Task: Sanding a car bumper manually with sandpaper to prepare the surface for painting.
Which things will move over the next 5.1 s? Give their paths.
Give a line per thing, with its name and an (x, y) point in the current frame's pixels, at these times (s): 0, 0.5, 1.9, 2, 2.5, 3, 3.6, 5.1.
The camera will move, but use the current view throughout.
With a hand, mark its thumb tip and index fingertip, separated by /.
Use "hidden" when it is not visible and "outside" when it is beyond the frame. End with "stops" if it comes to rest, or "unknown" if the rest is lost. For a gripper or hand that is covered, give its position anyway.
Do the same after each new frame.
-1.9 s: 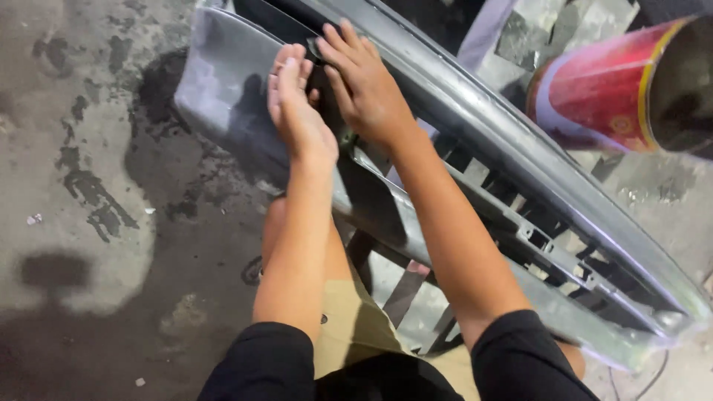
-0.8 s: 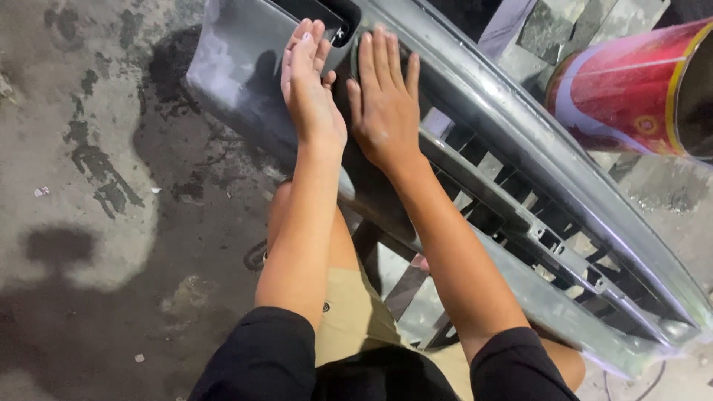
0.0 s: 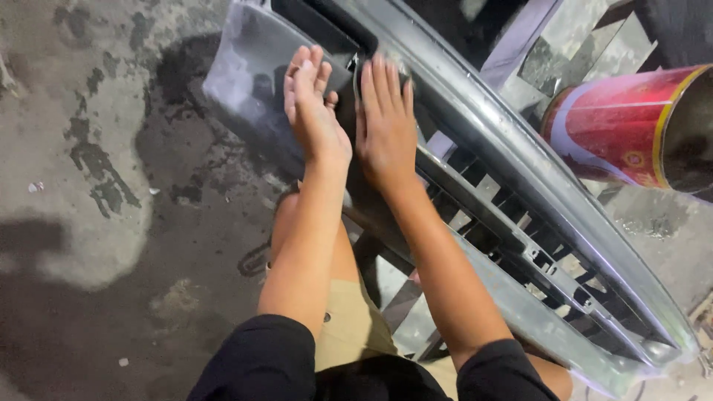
dark sandpaper piece: (379, 85) (386, 90) (402, 122) (397, 120) (401, 85) (420, 91) (411, 73) (409, 65)
left hand: (304, 69)/(304, 49) (308, 73)/(308, 52) (399, 128)/(408, 108) (387, 143)/(410, 108) (380, 90)/(409, 66) (419, 110)/(426, 113) (407, 92)/(422, 82) (409, 84)/(410, 80)
right hand: (360, 94)/(369, 55) (364, 117)/(374, 79) (522, 218)/(522, 221) (513, 226)/(517, 227) (512, 223)/(513, 228) (512, 219)/(512, 222) (519, 224)/(517, 227) (519, 224)/(518, 226)

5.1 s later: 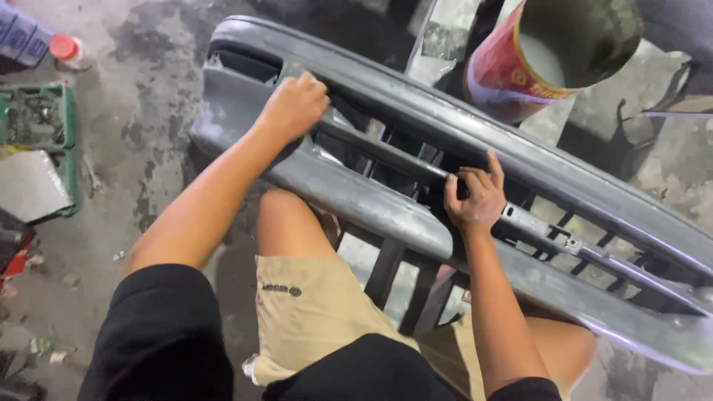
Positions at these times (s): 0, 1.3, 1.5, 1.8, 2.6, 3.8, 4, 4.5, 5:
dark sandpaper piece: (306, 87) (310, 98) (306, 88) (307, 97) (312, 101) (313, 96) (310, 98) (314, 95) (312, 88)
left hand: (313, 100)/(314, 97) (316, 117)/(319, 106) (313, 108)/(319, 92) (320, 112)/(317, 103) (325, 113)/(317, 106) (327, 116)/(322, 108) (327, 115)/(325, 97) (326, 108)/(326, 98) (329, 107)/(322, 96)
right hand: (456, 178)/(458, 181) (453, 178)/(456, 181) (455, 177)/(457, 181) (456, 176)/(459, 179) (458, 178)/(460, 181) (378, 161)/(384, 146) (350, 148)/(374, 132) stops

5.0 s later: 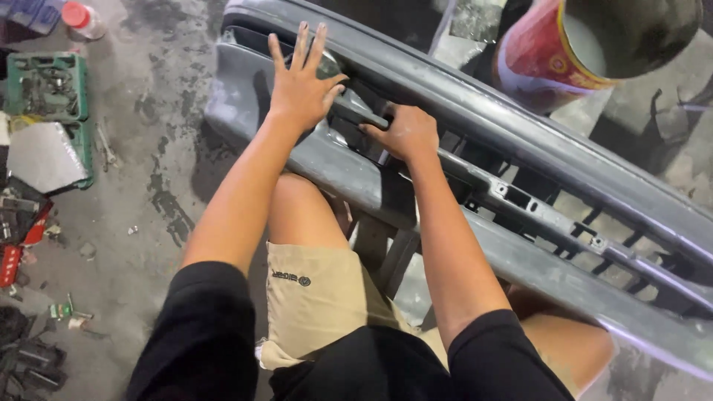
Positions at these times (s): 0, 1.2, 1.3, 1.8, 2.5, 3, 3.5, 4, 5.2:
dark sandpaper piece: (325, 69) (329, 74) (331, 79) (331, 69) (330, 79) (314, 97) (321, 89) (327, 96) (319, 54)
left hand: (343, 89)/(336, 78) (339, 97)/(344, 75) (339, 95)/(336, 79) (337, 96)/(344, 71) (338, 94)/(332, 81) (324, 109)/(328, 82) (325, 98)/(325, 66) (324, 99)/(331, 86) (330, 78)/(331, 74)

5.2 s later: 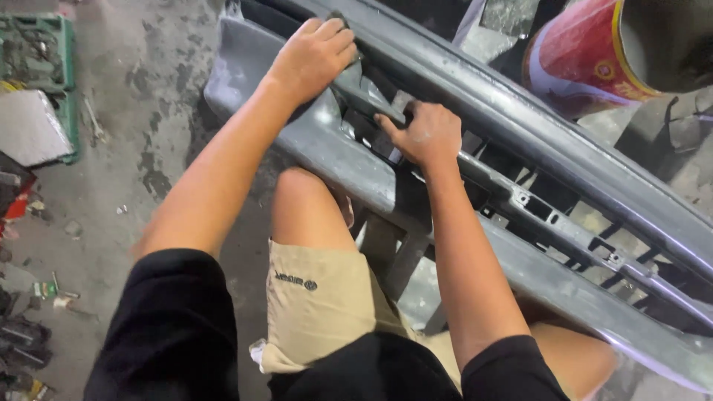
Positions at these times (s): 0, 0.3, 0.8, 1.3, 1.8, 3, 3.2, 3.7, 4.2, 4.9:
dark sandpaper piece: (340, 31) (341, 27) (347, 31) (351, 21) (343, 14) (356, 38) (357, 40) (339, 21) (356, 35) (359, 43)
left hand: (348, 60)/(350, 55) (348, 62)/(353, 50) (345, 48)/(347, 46) (355, 54)/(355, 52) (346, 41)/(348, 34) (358, 65)/(357, 63) (361, 63)/(358, 60) (336, 40)/(337, 39) (356, 59)/(359, 56) (361, 68)/(359, 68)

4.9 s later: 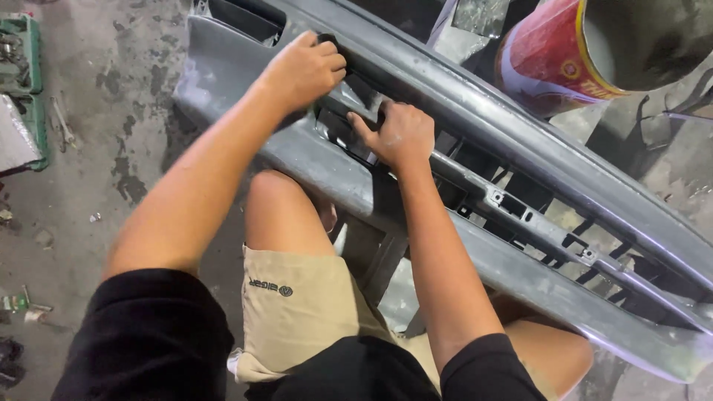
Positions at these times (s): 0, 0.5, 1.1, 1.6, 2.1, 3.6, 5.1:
dark sandpaper piece: (328, 45) hidden hidden (318, 28) (307, 23) (322, 40) (294, 39)
left hand: (332, 70)/(329, 69) (239, 22)/(239, 12) (277, 36)/(283, 35) (334, 64)/(333, 62) (317, 49)/(318, 52) (324, 69)/(335, 60) (301, 51)/(311, 30)

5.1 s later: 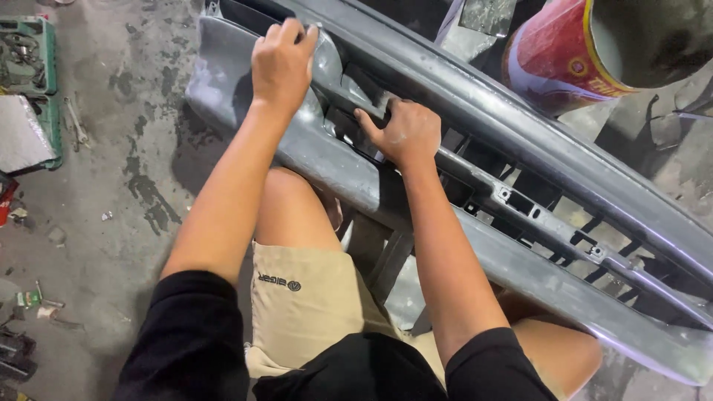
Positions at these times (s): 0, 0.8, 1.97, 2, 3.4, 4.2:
dark sandpaper piece: (296, 39) (290, 39) (330, 54) (325, 52) (274, 77) (288, 58)
left hand: (303, 51)/(313, 30) (315, 60)/(314, 52) (324, 67)/(329, 60) (321, 64)/(329, 56) (289, 79)/(267, 62) (339, 89)/(290, 48)

